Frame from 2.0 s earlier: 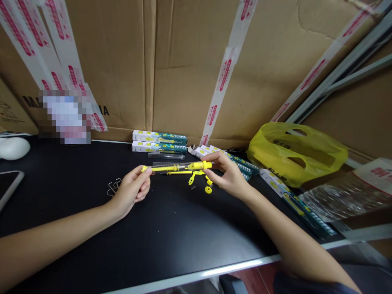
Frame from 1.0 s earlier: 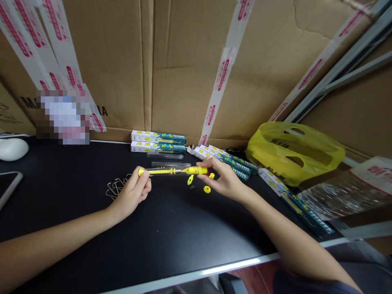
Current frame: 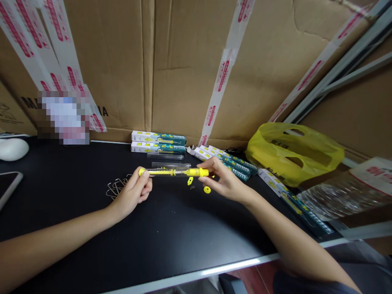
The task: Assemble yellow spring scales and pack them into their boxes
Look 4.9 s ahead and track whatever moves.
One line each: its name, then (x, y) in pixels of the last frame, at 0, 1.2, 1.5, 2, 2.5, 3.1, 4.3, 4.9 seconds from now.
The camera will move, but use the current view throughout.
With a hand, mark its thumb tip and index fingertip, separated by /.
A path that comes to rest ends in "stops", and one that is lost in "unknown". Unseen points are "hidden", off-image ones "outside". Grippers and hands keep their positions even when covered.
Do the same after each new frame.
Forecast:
yellow spring scale with clear tube: (174, 172) (181, 174) (174, 193) (153, 219) (151, 221) (152, 217) (153, 212) (152, 212)
metal wire hanging loop: hidden (134, 180) (134, 180) (134, 180) (133, 180) (140, 161) (173, 186) (174, 187)
left hand: (151, 171)/(147, 182) (160, 184)/(158, 194) (169, 197)/(172, 202) (173, 195)/(174, 194) (174, 201)/(175, 196) (173, 197)/(173, 194) (169, 186)/(167, 188) (170, 188)/(166, 191)
right hand: (201, 179)/(199, 171) (206, 168)/(202, 160) (196, 174)/(190, 167) (161, 176)/(159, 175) (134, 175)/(125, 174) (144, 155)/(138, 155) (173, 185)/(174, 187) (173, 185)/(173, 185)

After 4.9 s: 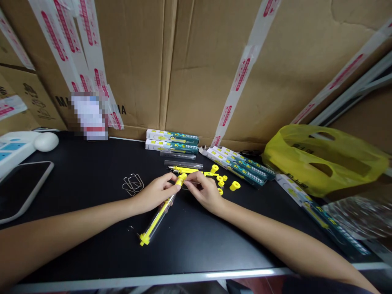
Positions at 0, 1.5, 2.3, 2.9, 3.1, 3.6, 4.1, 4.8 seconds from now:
yellow spring scale with clear tube: (164, 207) (161, 206) (156, 203) (155, 203) (153, 203) (152, 205) (152, 203) (162, 203)
metal wire hanging loop: (186, 185) (187, 175) (186, 175) (187, 175) (187, 175) (188, 178) (188, 178) (194, 179)
left hand: (183, 185)/(179, 188) (180, 179)/(176, 188) (176, 175)/(173, 186) (176, 176)/(168, 194) (177, 175)/(163, 196) (176, 177)/(161, 201) (179, 178)/(160, 200) (181, 185)/(178, 183)
right hand: (185, 183)/(185, 183) (182, 182)/(185, 186) (178, 182)/(183, 186) (178, 183)/(184, 186) (179, 182)/(183, 185) (179, 185)/(184, 188) (180, 184)/(184, 188) (193, 180)/(193, 177)

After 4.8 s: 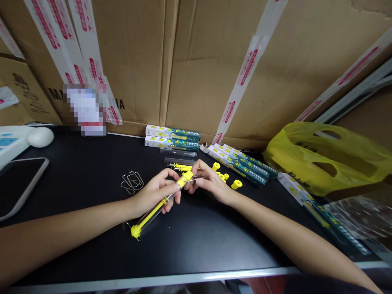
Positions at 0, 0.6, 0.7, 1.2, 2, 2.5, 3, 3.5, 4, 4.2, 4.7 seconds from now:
yellow spring scale with clear tube: (163, 203) (163, 207) (162, 208) (164, 204) (190, 174) (199, 164) (209, 161) (206, 162) (211, 158) (211, 160) (204, 167)
metal wire hanging loop: (196, 178) (196, 188) (190, 194) (186, 191) (199, 161) (205, 153) (217, 151) (216, 152) (222, 148) (219, 149) (210, 155)
left hand: (182, 184)/(179, 182) (186, 190)/(178, 189) (187, 191)/(178, 190) (186, 187)/(178, 187) (187, 186)/(183, 187) (181, 175)/(186, 181) (182, 182)/(178, 182) (188, 185)/(176, 189) (186, 200)/(178, 200) (186, 206)/(189, 202) (186, 196)/(183, 203)
right hand: (195, 180)/(195, 176) (193, 183)/(194, 181) (192, 185)/(195, 183) (188, 186)/(186, 178) (208, 154)/(202, 147) (214, 148)/(209, 142) (224, 142)/(219, 136) (223, 144)/(218, 136) (227, 139)/(228, 128) (226, 139)/(224, 132) (218, 146)/(217, 137)

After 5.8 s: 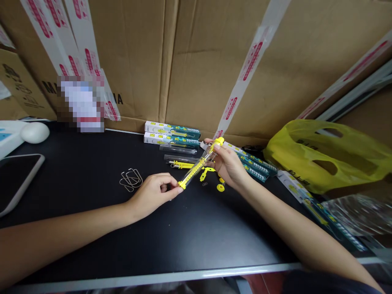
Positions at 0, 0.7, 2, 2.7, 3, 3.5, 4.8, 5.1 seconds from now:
yellow spring scale with clear tube: (201, 164) (203, 162) (203, 165) (202, 165) (202, 166) (203, 165) (206, 172) (204, 174)
metal wire hanging loop: (209, 154) (215, 152) (217, 155) (217, 156) (217, 160) (216, 158) (213, 162) (211, 162)
left hand: (182, 189)/(177, 194) (183, 186)/(183, 190) (181, 188)/(175, 194) (182, 191)/(176, 193) (180, 189)/(175, 192) (182, 188)/(179, 185) (181, 224)/(164, 227) (183, 219)/(176, 223)
right hand: (214, 145)/(207, 141) (201, 160)/(198, 162) (199, 166)/(194, 166) (197, 165)/(195, 167) (197, 167)/(195, 168) (224, 141)/(214, 147) (222, 138)/(215, 149) (218, 142)/(212, 151)

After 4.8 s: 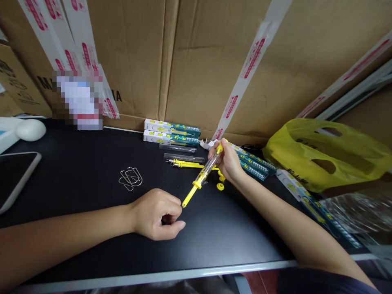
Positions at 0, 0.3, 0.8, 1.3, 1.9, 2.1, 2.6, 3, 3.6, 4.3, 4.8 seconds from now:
yellow spring scale with clear tube: (206, 171) (205, 172) (207, 170) (210, 167) (202, 177) (195, 184) (182, 191) (174, 186) (165, 179) (160, 176) (164, 179)
metal wire hanging loop: (214, 160) (212, 161) (214, 159) (219, 156) (210, 164) (207, 172) (197, 179) (190, 174) (177, 165) (174, 165) (176, 172)
white and teal product box: (236, 164) (236, 164) (236, 164) (236, 164) (236, 164) (236, 164) (236, 164) (234, 160) (234, 164) (216, 192) (218, 190)
left hand: (181, 223)/(164, 226) (183, 218)/(177, 222) (188, 223)/(180, 224) (184, 224)/(166, 226) (186, 220)/(175, 221) (183, 192)/(176, 191) (188, 191)/(192, 173) (181, 181)/(184, 167) (174, 170)/(172, 161) (174, 175)/(171, 160) (179, 183)/(176, 165)
right hand: (223, 137)/(216, 147) (219, 140)/(212, 150) (221, 139)/(214, 149) (228, 133)/(220, 144) (217, 144)/(210, 153) (209, 153)/(204, 160) (204, 157)/(188, 157) (220, 154)/(224, 150) (214, 166)/(215, 157) (201, 194)/(201, 185) (201, 192)/(200, 182)

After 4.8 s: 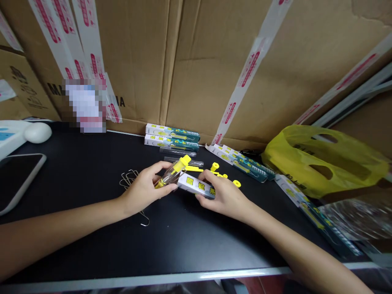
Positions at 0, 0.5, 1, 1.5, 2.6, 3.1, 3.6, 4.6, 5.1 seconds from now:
yellow spring scale with clear tube: (164, 181) (168, 190) (164, 185) (162, 191) (172, 205) (184, 184) (192, 173) hidden hidden
metal wire hanging loop: (176, 175) (185, 184) (181, 179) (181, 191) hidden hidden hidden hidden hidden
white and teal product box: (216, 193) (219, 207) (234, 197) (236, 187) (221, 208) (231, 197) (236, 191) (221, 209) (218, 209)
left hand: (178, 186)/(176, 168) (183, 200)/(184, 182) (178, 185)/(180, 176) (175, 194)/(173, 191) (173, 209)/(186, 186) (170, 176)/(171, 170) (169, 169)/(167, 162) (178, 203)/(176, 204) (177, 200)/(177, 204)
right hand: (200, 195)/(199, 185) (186, 211)/(188, 186) (199, 187)/(198, 177) (202, 190)/(197, 179) (182, 216)/(181, 201) (195, 196)/(193, 185) (202, 186)/(202, 176) (187, 213)/(183, 199) (184, 217)/(181, 198)

